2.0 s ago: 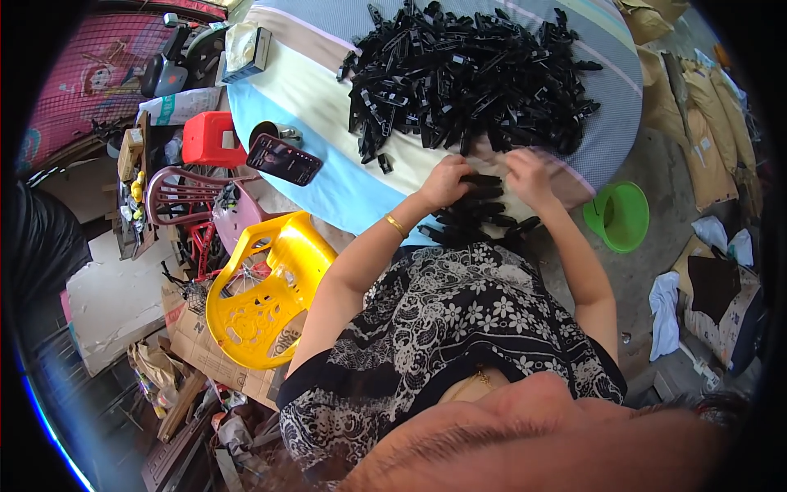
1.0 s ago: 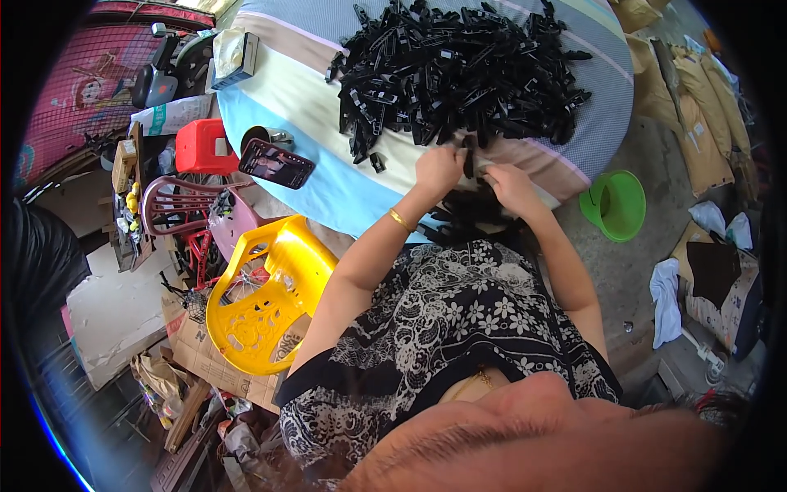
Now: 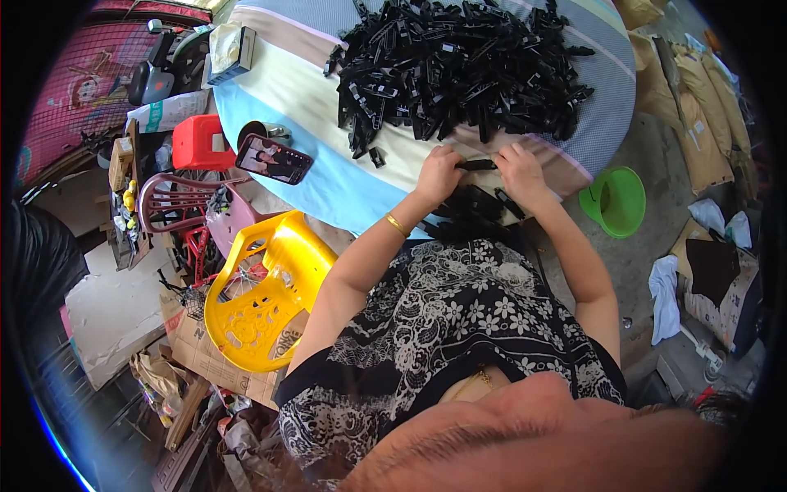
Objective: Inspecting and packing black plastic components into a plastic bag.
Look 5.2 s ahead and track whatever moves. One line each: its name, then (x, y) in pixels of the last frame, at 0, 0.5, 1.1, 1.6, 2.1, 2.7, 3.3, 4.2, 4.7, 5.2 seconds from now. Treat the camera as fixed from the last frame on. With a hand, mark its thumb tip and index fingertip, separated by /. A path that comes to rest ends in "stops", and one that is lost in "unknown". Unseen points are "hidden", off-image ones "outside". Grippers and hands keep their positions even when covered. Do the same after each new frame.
long black plastic clip: hidden hidden hidden (488, 145) (475, 160) (473, 164) (483, 167) (483, 167) hidden hidden
long black plastic clip: hidden hidden hidden hidden hidden hidden (449, 140) (476, 150) (482, 169) hidden
left hand: (456, 171)/(458, 163) (460, 171)/(460, 164) (481, 140)/(486, 132) (480, 162)/(482, 145) (462, 165)/(464, 155) (464, 167)/(464, 160) (442, 155)/(435, 139) (459, 153)/(464, 145) (468, 157)/(460, 150) (453, 156)/(444, 133)
right hand: (500, 171)/(497, 163) (487, 168)/(487, 165) (501, 106)/(505, 95) (512, 154)/(506, 143) (504, 164)/(495, 154) (492, 162)/(485, 157) (505, 161)/(507, 145) (497, 154)/(494, 151) (489, 144)/(483, 132) (487, 147)/(482, 135)

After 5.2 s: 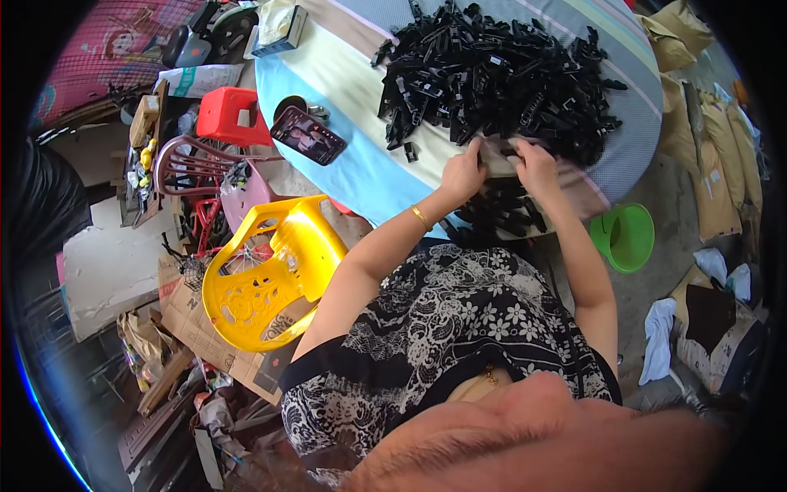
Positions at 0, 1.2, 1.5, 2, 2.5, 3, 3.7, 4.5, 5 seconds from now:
long black plastic clip: (480, 153) (493, 160) (502, 175) (502, 175) hidden hidden hidden hidden hidden
long black plastic clip: hidden hidden hidden (480, 141) (488, 167) (500, 166) (505, 181) hidden hidden
long black plastic clip: hidden hidden hidden hidden (531, 147) (531, 147) (512, 150) (512, 157) (501, 162)
left hand: (481, 165)/(475, 141) (481, 166)/(486, 159) (477, 163)/(474, 149) (475, 170)/(476, 154) (474, 164)/(490, 156) (483, 168)/(488, 161) (489, 177)/(498, 162) (494, 167)/(507, 149) (481, 164)/(490, 155)
right hand: (515, 161)/(512, 149) (504, 168)/(505, 166) (535, 143)/(532, 126) (514, 149)/(513, 136) (530, 181)/(523, 173) (523, 175)/(519, 167) (523, 164)/(519, 150) (551, 107)/(554, 105) (532, 157)/(528, 145)

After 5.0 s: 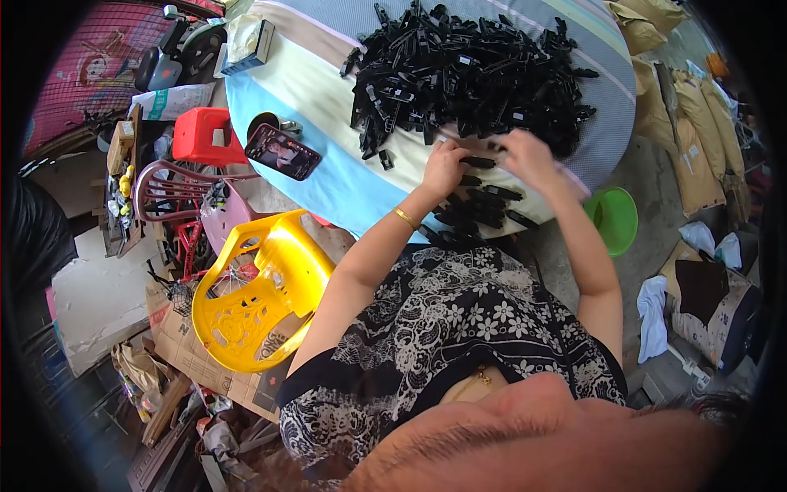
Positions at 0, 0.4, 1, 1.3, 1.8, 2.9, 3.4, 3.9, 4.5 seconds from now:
long black plastic clip: hidden hidden hidden hidden (376, 124) (471, 164) (463, 171) hidden hidden
left hand: (458, 165)/(467, 155) (459, 164)/(465, 157) (398, 156)/(382, 142) (389, 143)/(368, 140) (385, 123)/(379, 131) (451, 170)/(454, 161) (448, 181)/(452, 164) (438, 162)/(423, 137) (398, 145)/(395, 122)
right hand: (508, 153)/(504, 141) (501, 168)/(498, 164) (463, 159)/(464, 152) (431, 144)/(444, 139) (479, 171)/(481, 163) (495, 170)/(489, 164) (479, 169)/(477, 167) (455, 161)/(452, 148) (515, 161)/(517, 156)

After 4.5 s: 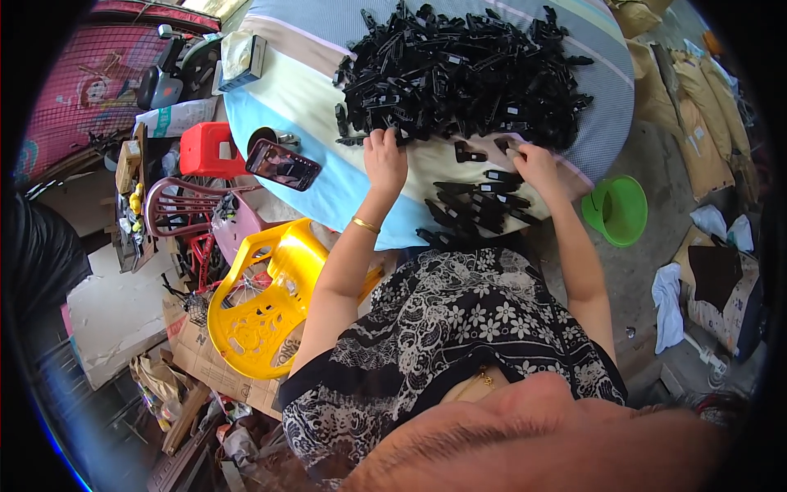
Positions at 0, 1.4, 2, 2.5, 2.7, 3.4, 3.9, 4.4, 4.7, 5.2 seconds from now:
long black plastic clip: (505, 146) (520, 171) (493, 175) (489, 176) (487, 176) (486, 189) stops
long black plastic clip: hidden hidden hidden hidden hidden (461, 150) (461, 150) (481, 167) (480, 161) (478, 169)
small black plastic piece: hidden (413, 144) (413, 144) (413, 144) (413, 144) (430, 145) (441, 146) (421, 155) stops
left hand: (395, 149)/(391, 127) (486, 187)/(495, 165) (474, 178)/(478, 168) (474, 178)/(476, 172) (475, 180)/(475, 175) (419, 142)/(417, 129) (448, 156)/(444, 146) (476, 173)/(483, 161) (476, 170)/(479, 153) (464, 175)/(467, 167)
right hand: (514, 157)/(517, 152) (523, 180)/(522, 166) (515, 184)/(511, 173) (505, 185)/(507, 183) (496, 184)/(498, 180) (497, 164)/(491, 154) (503, 169)/(496, 158) (495, 168)/(492, 157) (508, 165)/(502, 152) (495, 174)/(496, 172)

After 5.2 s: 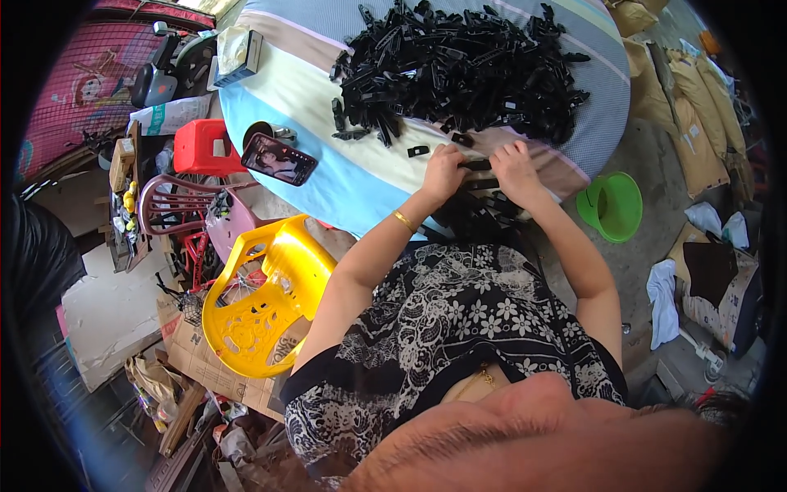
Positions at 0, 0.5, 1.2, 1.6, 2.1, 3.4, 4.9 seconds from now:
long black plastic clip: hidden (390, 138) (429, 154) (454, 171) (454, 165) (455, 177) (455, 177)
long black plastic clip: hidden hidden (395, 124) (395, 124) (395, 124) (443, 156) (454, 162)
small black plastic piece: (418, 150) (418, 150) (438, 145) (445, 146) (445, 146) (468, 155) hidden
left hand: (461, 171)/(463, 162) (401, 138)/(388, 132) (412, 168)/(426, 149) (439, 180)/(447, 165) (435, 174)/(438, 165) (427, 163)/(432, 152) (442, 170)/(443, 163)
right hand: (492, 170)/(493, 168) (472, 157)/(465, 141) (474, 171)/(472, 164) (493, 167)/(488, 158) (480, 170)/(475, 165) (472, 162)/(465, 151) (468, 164)/(464, 159)

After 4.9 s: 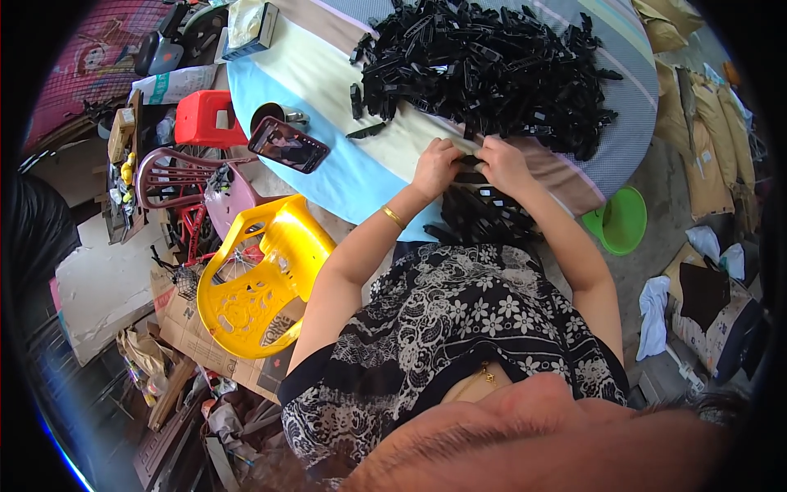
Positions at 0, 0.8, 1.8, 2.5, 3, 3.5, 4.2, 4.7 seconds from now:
long black plastic clip: (366, 130) (447, 154) (492, 155) (497, 158) (500, 154) (496, 163) (489, 163) (503, 153)
left hand: (456, 166)/(458, 159) (434, 161)/(441, 149) (482, 159)/(480, 148) (490, 158)/(491, 150) (489, 161)/(494, 150) (479, 161)/(481, 151) (471, 161)/(474, 156) (489, 153)/(496, 140)
right hand: (484, 164)/(480, 158) (490, 159)/(483, 142) (526, 155)/(527, 145) (506, 172)/(507, 156) (513, 159)/(511, 148) (516, 172)/(509, 162) (500, 169)/(495, 161) (518, 160)/(513, 151)

